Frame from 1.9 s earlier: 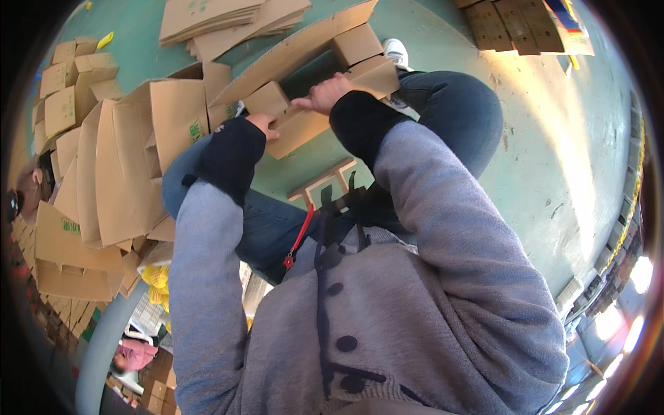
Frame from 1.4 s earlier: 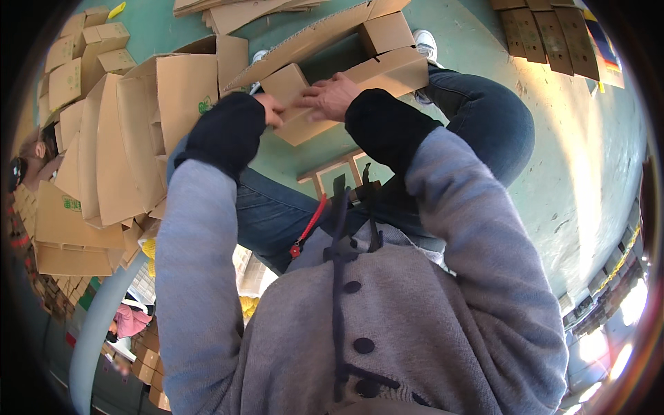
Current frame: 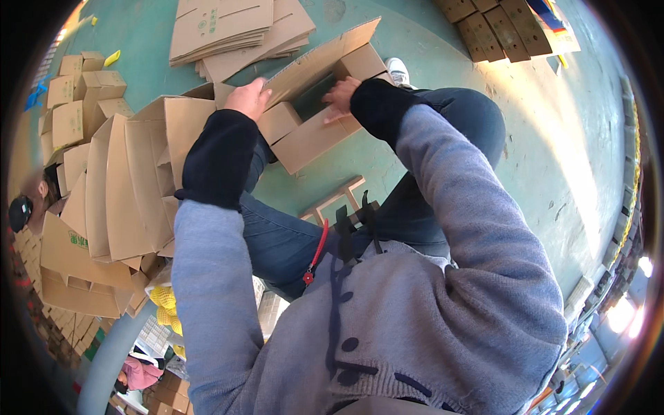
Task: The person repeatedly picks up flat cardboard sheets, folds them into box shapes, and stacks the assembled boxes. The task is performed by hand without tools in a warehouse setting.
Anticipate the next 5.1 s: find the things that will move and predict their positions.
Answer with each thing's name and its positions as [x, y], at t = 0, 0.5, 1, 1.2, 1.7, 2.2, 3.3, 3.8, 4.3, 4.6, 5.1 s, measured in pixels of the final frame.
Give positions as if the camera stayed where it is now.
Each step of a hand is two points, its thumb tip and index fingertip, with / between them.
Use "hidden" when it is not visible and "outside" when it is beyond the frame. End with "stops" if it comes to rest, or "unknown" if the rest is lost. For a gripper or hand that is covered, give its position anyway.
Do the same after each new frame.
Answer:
brown cardboard box with green print: [309, 102] [317, 76] [356, 72] [361, 90] [363, 118] [360, 116] [350, 117] [261, 21] [110, 244] [133, 194] [147, 169]
left hand: [275, 93]/[269, 76] [280, 103]/[273, 108] [305, 141]/[288, 108] [321, 140]/[308, 98] [337, 148]/[321, 144] [337, 123]/[323, 123] [312, 114]/[277, 106] [235, 217]/[179, 143] [182, 358]/[148, 349] [178, 305]/[153, 290] [126, 252]/[88, 268]
right hand: [328, 124]/[329, 101] [303, 92]/[312, 69] [391, 106]/[365, 97] [427, 96]/[398, 94] [418, 127]/[402, 129] [373, 143]/[374, 123] [384, 96]/[393, 73] [463, 10]/[434, 3] [120, 85]/[117, 96] [157, 93]/[170, 81] [181, 110]/[189, 87]

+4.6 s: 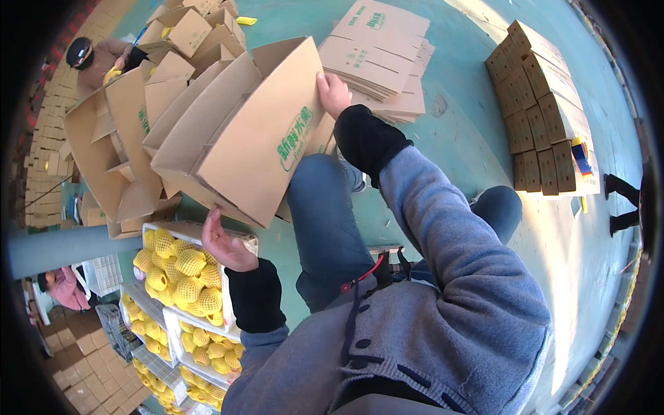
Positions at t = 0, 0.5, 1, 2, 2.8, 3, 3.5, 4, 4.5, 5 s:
brown cardboard box with green print: [244, 130] [249, 126] [248, 129] [258, 122] stops
brown cardboard box with green print: [373, 44] [373, 44] [373, 44] [388, 40] [466, 213] [461, 202] [465, 189] [469, 188] [457, 186] [452, 167]
left hand: [237, 242]/[210, 215] [232, 159]/[194, 130] [234, 150]/[221, 152] [360, 205]/[363, 195] [429, 167]/[418, 144] [428, 165]/[421, 146] [420, 166]/[417, 154] [375, 134]/[377, 129] [373, 126]/[372, 121] [480, 165]/[461, 162]
right hand: [314, 78]/[321, 78] [317, 105]/[327, 94] [316, 126]/[325, 99] [390, 87]/[400, 94] [399, 264]/[408, 263] [435, 195]/[441, 194] [432, 154]/[446, 139] [496, 188]/[514, 190] [481, 197]/[480, 185] [469, 192]/[470, 188]

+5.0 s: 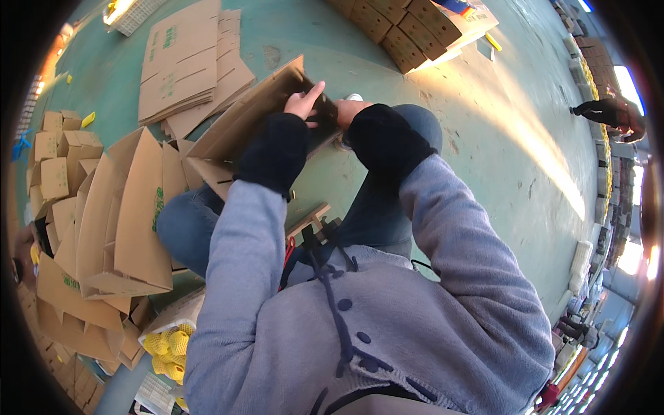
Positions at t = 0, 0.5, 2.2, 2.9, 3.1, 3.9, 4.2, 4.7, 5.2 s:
brown cardboard box with green print: [259, 130] [270, 139] [277, 146] [267, 155] [270, 155] [289, 169] [280, 155] [273, 145] [272, 141]
left hand: [322, 86]/[310, 96] [290, 126]/[294, 123] [256, 162]/[256, 153] [261, 188]/[259, 178] [242, 200]/[253, 186] [260, 197]/[251, 181] [275, 189]/[268, 175] [279, 174]/[277, 176] [271, 160]/[263, 166]
right hand: [338, 116]/[338, 110] [301, 118]/[316, 82] [279, 176]/[280, 158] [283, 135]/[267, 117] [306, 145]/[283, 146] [311, 154]/[314, 146] [295, 160]/[303, 151] [306, 158]/[311, 150] [299, 177]/[292, 147]

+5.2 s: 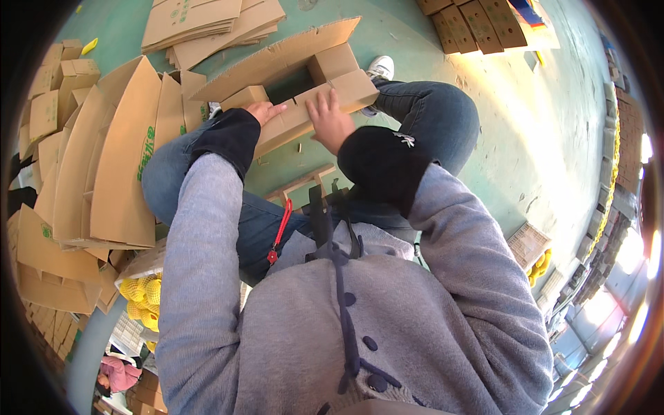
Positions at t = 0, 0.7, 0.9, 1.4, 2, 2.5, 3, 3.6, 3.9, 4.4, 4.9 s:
brown cardboard box with green print: [290, 88] [296, 100] [293, 96] [293, 98] [300, 100] [313, 103] [293, 98] [288, 94] [289, 99] [295, 88] [301, 82]
left hand: [285, 108]/[273, 113] [288, 130]/[272, 117] [289, 128]/[271, 115] [290, 126]/[273, 111] [291, 96]/[280, 99] [314, 75]/[312, 81] [274, 98]/[273, 101] [242, 111]/[259, 102] [243, 109]/[253, 106] [258, 93]/[263, 82] [250, 54]/[257, 42]
right hand: [312, 134]/[313, 100] [316, 123]/[321, 92] [332, 103]/[340, 86] [331, 85]/[327, 80] [336, 111]/[326, 87] [338, 117]/[329, 94] [333, 103]/[324, 84] [270, 139]/[255, 117] [266, 138]/[264, 120] [258, 120]/[266, 109] [273, 113]/[277, 77]

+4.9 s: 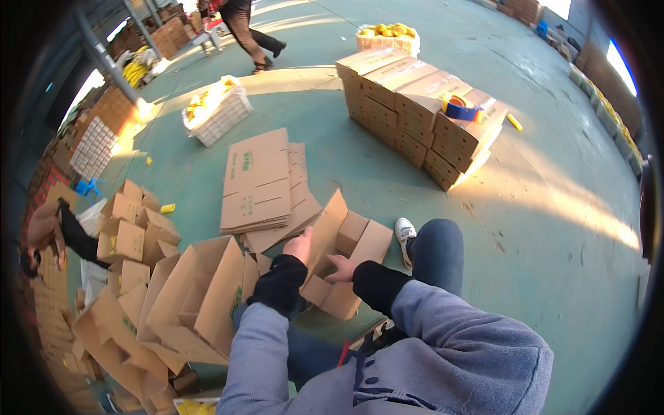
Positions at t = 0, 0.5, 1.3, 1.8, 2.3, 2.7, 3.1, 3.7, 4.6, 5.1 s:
brown cardboard box with green print: [344, 257] [344, 234] [342, 261] [337, 259] [341, 260] [337, 253] [333, 250] [337, 253] [319, 197] [189, 411]
left hand: [305, 242]/[308, 232] [314, 265]/[306, 248] [321, 282]/[314, 282] [316, 275]/[313, 278] [319, 278]/[313, 283] [326, 280]/[318, 269] [315, 265]/[303, 254] [310, 259]/[297, 251] [285, 254]/[276, 246] outside
right hand: [329, 283]/[327, 257] [352, 271]/[339, 258] [388, 248]/[374, 248] [360, 247]/[372, 240] [358, 273]/[358, 249] [348, 267]/[353, 246] [340, 258]/[332, 231] [342, 245]/[334, 225] [402, 145]/[385, 146] [201, 341]/[140, 305]

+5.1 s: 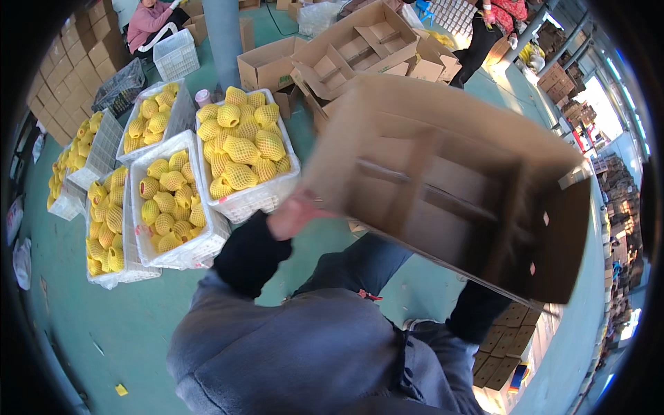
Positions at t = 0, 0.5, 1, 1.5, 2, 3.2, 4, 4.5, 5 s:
brown cardboard box with green print: [411, 160] [411, 160] [411, 160] [406, 174] [407, 168] [452, 164] stops
brown cardboard box with green print: [451, 187] [260, 163] [181, 64] [248, 38] [266, 40] hidden hidden hidden hidden
flat cardboard sheet with green print: [478, 210] [478, 210] [478, 210] [478, 210] [478, 210] [478, 210] [512, 222] [535, 273] [462, 291]
left hand: [299, 210]/[326, 189] [168, 237]/[181, 225] [144, 141]/[153, 135] [212, 57]/[213, 62] [247, 41]/[239, 47] [469, 228]/[469, 223] [534, 216]/[546, 205] [559, 267]/[589, 268] [516, 262]/[530, 249]
right hand: [558, 265]/[562, 218] [323, 144]/[312, 112] [396, 147]/[400, 135] [432, 172]/[443, 161] [429, 170]/[434, 166] [550, 261]/[547, 257] [510, 255]/[506, 258] [511, 329]/[506, 332] [411, 308]/[410, 313]

